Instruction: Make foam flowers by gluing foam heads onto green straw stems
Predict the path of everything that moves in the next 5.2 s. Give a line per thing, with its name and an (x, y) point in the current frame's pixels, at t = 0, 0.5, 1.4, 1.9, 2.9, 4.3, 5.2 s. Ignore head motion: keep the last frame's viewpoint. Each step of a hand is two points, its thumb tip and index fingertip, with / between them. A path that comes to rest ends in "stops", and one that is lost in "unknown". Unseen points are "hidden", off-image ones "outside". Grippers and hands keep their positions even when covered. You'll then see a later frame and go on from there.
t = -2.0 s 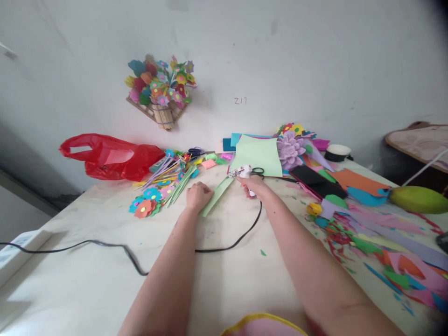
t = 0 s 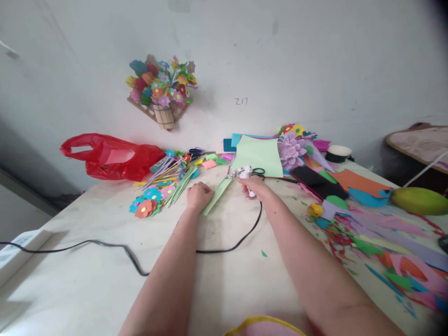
white hot glue gun: (244, 175) (243, 175) (243, 174) (241, 172) (203, 160) (198, 163) (201, 165)
light green paper strip: (218, 195) (218, 195) (218, 196) (203, 192) hidden (188, 207) (188, 207)
left hand: (212, 192)/(210, 194) (212, 191)/(210, 194) (211, 191)/(210, 193) (193, 189)/(194, 191) unknown
right hand: (235, 178)/(242, 185) (234, 180)/(242, 186) (235, 181)/(243, 187) (235, 178)/(237, 182) (210, 171)/(205, 167) (221, 160)/(221, 160) (223, 154)/(222, 152)

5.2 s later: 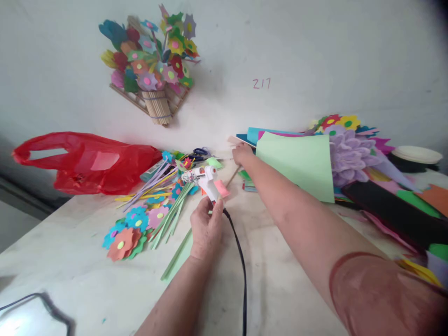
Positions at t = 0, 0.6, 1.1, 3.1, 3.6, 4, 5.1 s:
white hot glue gun: (205, 179) (189, 181) (195, 177) (242, 194) stops
long translucent glue stick: (233, 176) (233, 173) (230, 176) (287, 197) (290, 198) (287, 198) (291, 195)
left hand: (222, 199)/(223, 205) (208, 196)/(208, 200) (213, 195)/(214, 201) (246, 218)/(242, 224) (247, 218)/(243, 225) (246, 219)/(242, 226) (252, 222)/(243, 226)
right hand: (234, 156)/(233, 153) (223, 153)/(221, 152) (238, 170)/(229, 170) (298, 193)/(297, 184) (293, 193)/(294, 191) (292, 194)/(293, 190) (280, 189)/(279, 200)

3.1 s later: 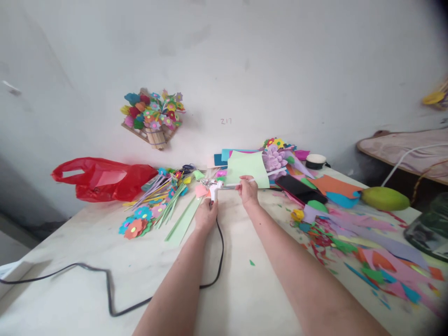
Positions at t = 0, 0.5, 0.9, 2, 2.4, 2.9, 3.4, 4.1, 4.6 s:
long translucent glue stick: (237, 185) (237, 184) (236, 185) (237, 183) (236, 183) (236, 184) (240, 184) (243, 185) (257, 188)
left hand: (216, 200)/(215, 206) (216, 200)/(215, 206) (216, 201)/(215, 207) (219, 202)/(215, 207) (220, 203)/(214, 207) (220, 202)/(214, 205) (222, 201)/(216, 206) (223, 201)/(219, 205) (226, 204)/(223, 204)
right hand: (242, 182)/(241, 177) (238, 181)/(238, 181) (237, 182)/(238, 180) (230, 179)/(232, 187) (228, 180)/(231, 186) (228, 179)/(231, 187) (229, 178)/(232, 187) (229, 178)/(232, 186) (214, 193)/(215, 194)

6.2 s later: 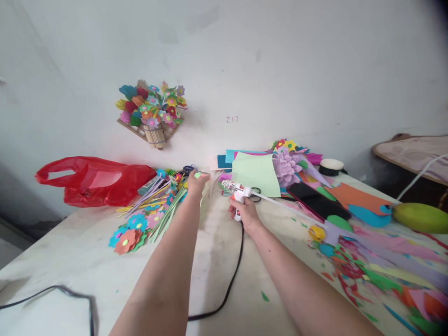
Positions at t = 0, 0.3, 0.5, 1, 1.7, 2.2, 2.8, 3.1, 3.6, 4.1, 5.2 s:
light green paper strip: (204, 205) (204, 205) (204, 201) (192, 209) (224, 215) (221, 193) (210, 225) (214, 223) (212, 225) hidden (211, 226)
long translucent glue stick: (281, 205) (280, 204) (280, 205) (279, 205) (287, 206) (281, 204) (293, 197) (291, 189) (289, 185) (287, 183) (282, 180)
left hand: (208, 176)/(198, 172) (202, 187)/(196, 184) (199, 200)/(192, 196) (181, 211)/(183, 210) (216, 209)/(220, 210) (211, 194)/(214, 194) (199, 219)/(200, 221) stops

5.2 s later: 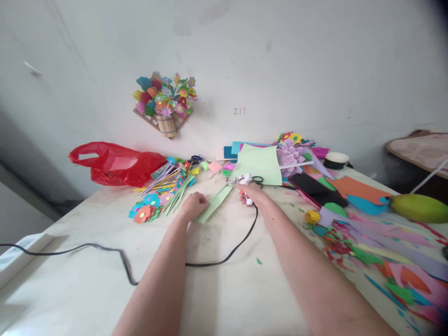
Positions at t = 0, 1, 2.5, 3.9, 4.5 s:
white hot glue gun: (244, 181) (245, 181) (239, 183) (236, 185) (233, 186)
long translucent glue stick: (283, 168) (284, 169) (277, 167) (276, 169) (271, 169)
right hand: (235, 185)/(240, 192) (235, 183)/(240, 191) (233, 188)/(239, 194) (230, 189)/(237, 195) (226, 192)/(233, 197)

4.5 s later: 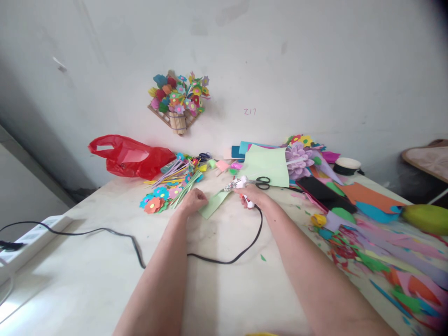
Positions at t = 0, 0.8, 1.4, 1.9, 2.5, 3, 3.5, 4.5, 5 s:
left hand: (205, 202)/(206, 203) (205, 202)/(206, 203) (206, 202)/(205, 203) (205, 203)/(205, 203) (196, 207)/(196, 207) (195, 209)/(196, 209) stops
right hand: (233, 190)/(240, 195) (236, 187)/(241, 193) (230, 191)/(237, 197) (227, 194)/(234, 200) stops

